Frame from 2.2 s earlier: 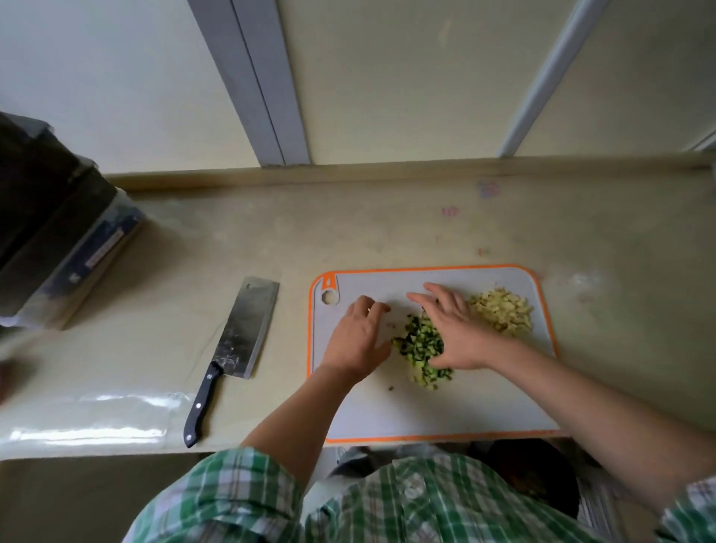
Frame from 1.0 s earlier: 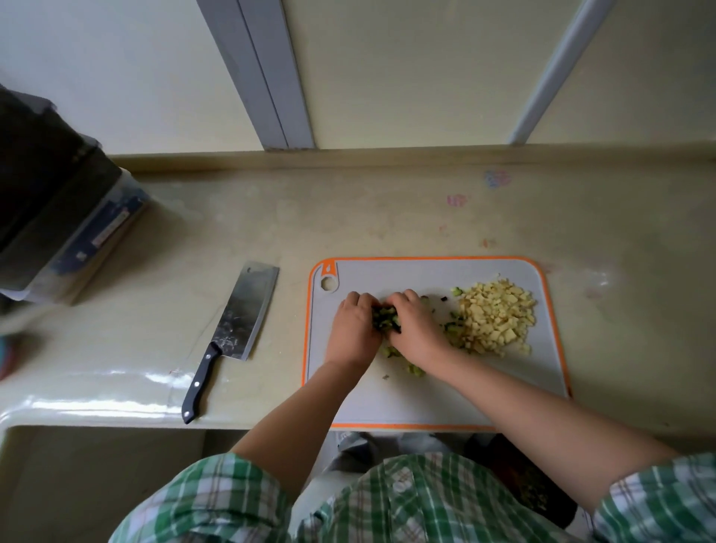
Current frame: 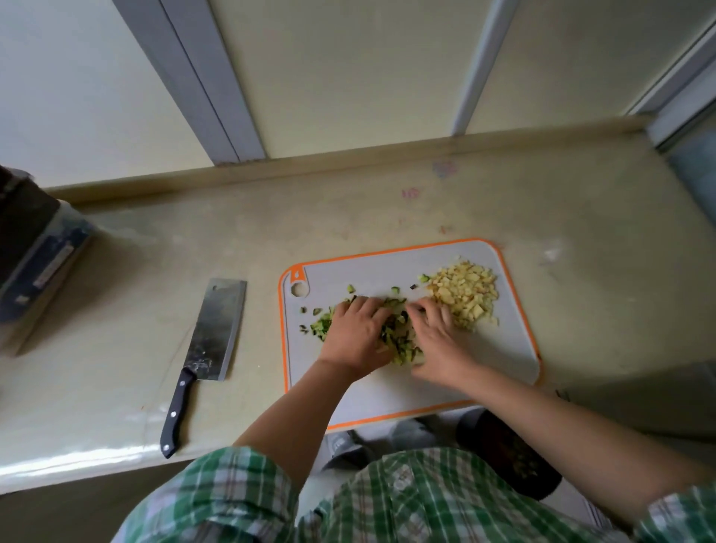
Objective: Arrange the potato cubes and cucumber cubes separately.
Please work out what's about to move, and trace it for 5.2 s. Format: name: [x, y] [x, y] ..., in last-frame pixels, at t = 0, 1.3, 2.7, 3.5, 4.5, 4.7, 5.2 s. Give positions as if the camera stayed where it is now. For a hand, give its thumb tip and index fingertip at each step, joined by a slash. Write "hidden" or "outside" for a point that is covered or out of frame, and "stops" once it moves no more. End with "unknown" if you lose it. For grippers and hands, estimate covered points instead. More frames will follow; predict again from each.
diced green cucumber: [380, 329] [324, 324] [359, 333] [360, 334] [316, 320] [330, 328] [330, 328]
left hand: [389, 350]/[390, 310] [384, 353]/[384, 326] [350, 315]/[343, 325] [361, 299]/[361, 297] [381, 314]/[371, 304] [407, 316]/[397, 302] [426, 300]/[420, 298]
right hand: [406, 364]/[407, 303] [401, 360]/[401, 312] [377, 314]/[364, 301] [429, 281]/[418, 272] [436, 296]/[424, 284] [437, 310]/[423, 290] [444, 304]/[441, 295]

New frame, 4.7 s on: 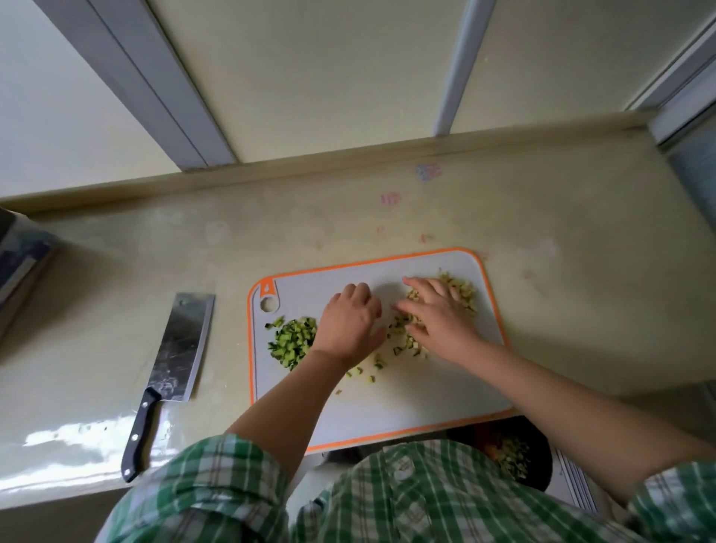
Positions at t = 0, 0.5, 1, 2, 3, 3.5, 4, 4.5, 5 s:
left hand: [380, 334]/[370, 318] [400, 317]/[395, 314] [393, 351]/[384, 328] [381, 360]/[378, 357] [350, 379]/[352, 371] [368, 377]/[362, 376] [411, 357]/[394, 340] [408, 358]/[395, 349] [380, 346]/[371, 348]
right hand: [411, 326]/[397, 306] [419, 320]/[417, 310] [412, 336]/[402, 320] [410, 341]/[405, 336] [409, 349]/[398, 339] [418, 347]/[410, 344] [426, 343]/[416, 328] [426, 342]/[420, 329] [431, 345]/[434, 343]

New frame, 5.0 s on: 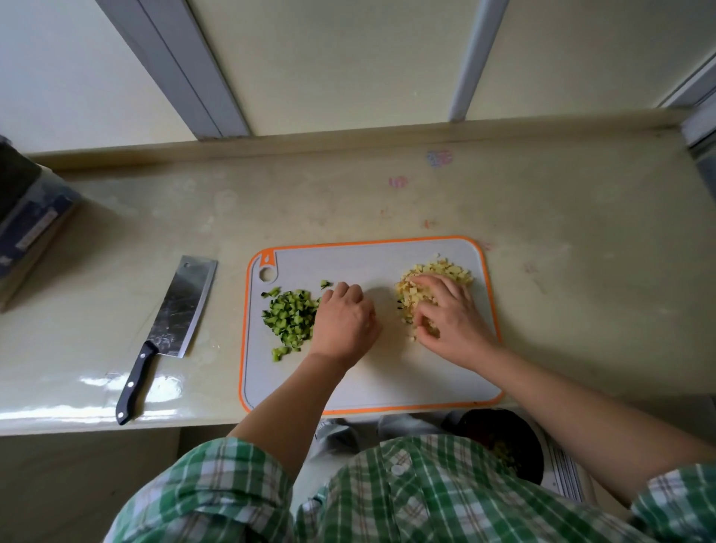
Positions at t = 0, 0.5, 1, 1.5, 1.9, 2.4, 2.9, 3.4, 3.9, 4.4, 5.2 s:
left hand: [370, 324]/[361, 325] [399, 334]/[397, 322] [386, 314]/[378, 310] [381, 316]/[388, 304] [387, 316]/[392, 302] [384, 315]/[382, 304] [374, 291]/[377, 286] [338, 290]/[342, 285] [297, 304]/[312, 293] [274, 314]/[290, 297] [280, 304]/[284, 299]
right hand: [421, 328]/[423, 326] [429, 323]/[428, 313] [426, 307]/[428, 307] [417, 309]/[413, 301] [419, 308]/[417, 300] [417, 309]/[416, 299] [414, 302]/[415, 300] [387, 312]/[384, 308] [374, 329]/[367, 330] [346, 312]/[333, 306] [321, 316]/[319, 314]

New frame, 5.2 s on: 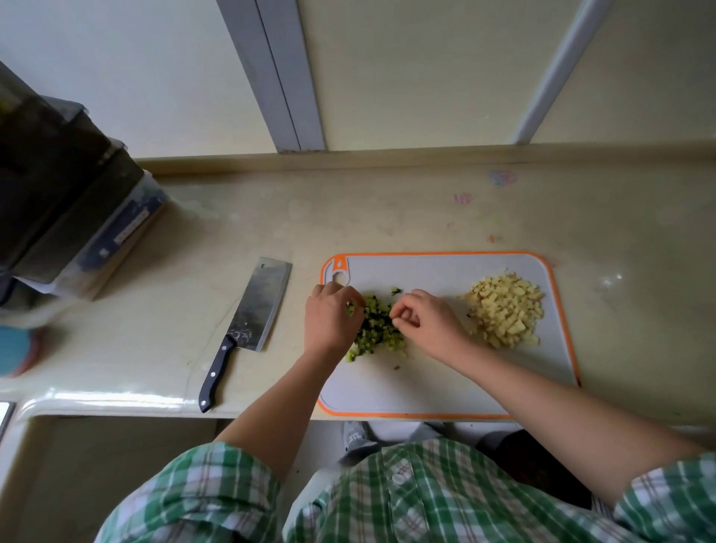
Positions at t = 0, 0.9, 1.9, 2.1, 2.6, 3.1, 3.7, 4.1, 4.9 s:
left hand: [357, 306]/[360, 302] [393, 302]/[402, 296] [465, 307]/[463, 304] [460, 304]/[458, 303] [446, 298]/[443, 301] [399, 294]/[400, 292] [374, 303]/[372, 303] [435, 319]/[438, 312] [476, 325]/[466, 320]
right hand: [396, 320]/[395, 318] [468, 296]/[468, 294] [491, 306]/[487, 299] [485, 303]/[479, 295] [476, 323]/[483, 310] [466, 303]/[467, 302] [423, 301]/[410, 295] [483, 298]/[475, 295] [498, 323]/[487, 314]

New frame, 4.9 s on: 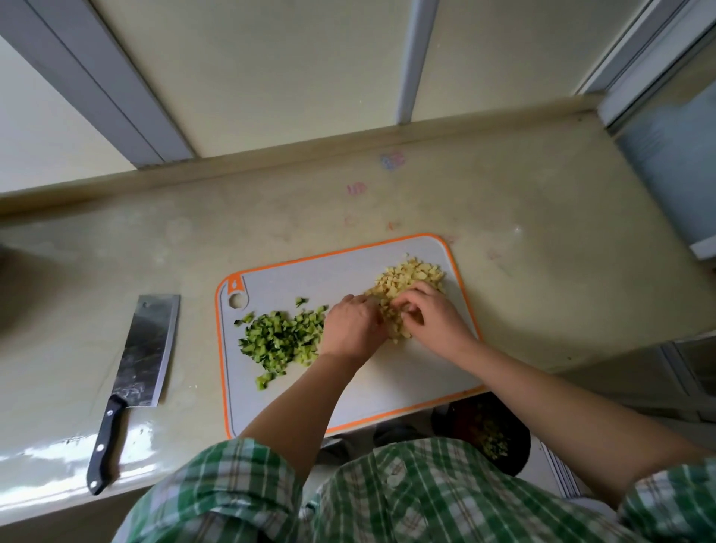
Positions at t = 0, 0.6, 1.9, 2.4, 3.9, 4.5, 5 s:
left hand: [384, 320]/[376, 316] [352, 309]/[351, 314] [295, 318]/[308, 311] [325, 312]/[324, 307] [369, 317]/[370, 309] [377, 298]/[367, 303] [331, 303]/[332, 300]
right hand: [405, 314]/[393, 306] [383, 320]/[378, 313] [379, 300]/[371, 300] [367, 308]/[362, 303] [397, 302]/[395, 296] [396, 301]/[396, 296] [382, 304]/[371, 298]

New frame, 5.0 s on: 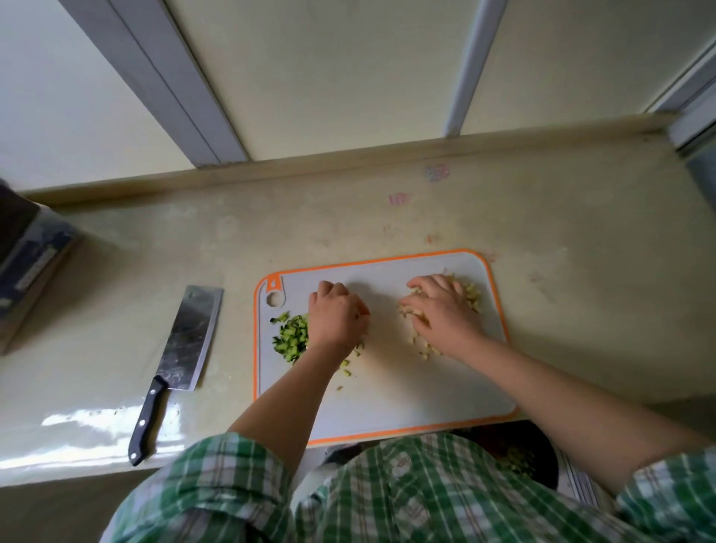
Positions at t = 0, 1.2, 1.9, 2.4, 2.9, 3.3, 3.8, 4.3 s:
left hand: [363, 311]/[364, 308] [355, 335]/[354, 332] [384, 335]/[383, 326] [410, 304]/[409, 285] [405, 294]/[407, 281] [392, 286]/[389, 272] [363, 324]/[361, 326] [402, 309]/[403, 281]
right hand: [414, 318]/[404, 310] [412, 319]/[407, 317] [448, 306]/[446, 285] [436, 309]/[435, 286] [431, 304]/[423, 282] [436, 297]/[432, 273] [431, 315]/[423, 293] [442, 331]/[467, 305]

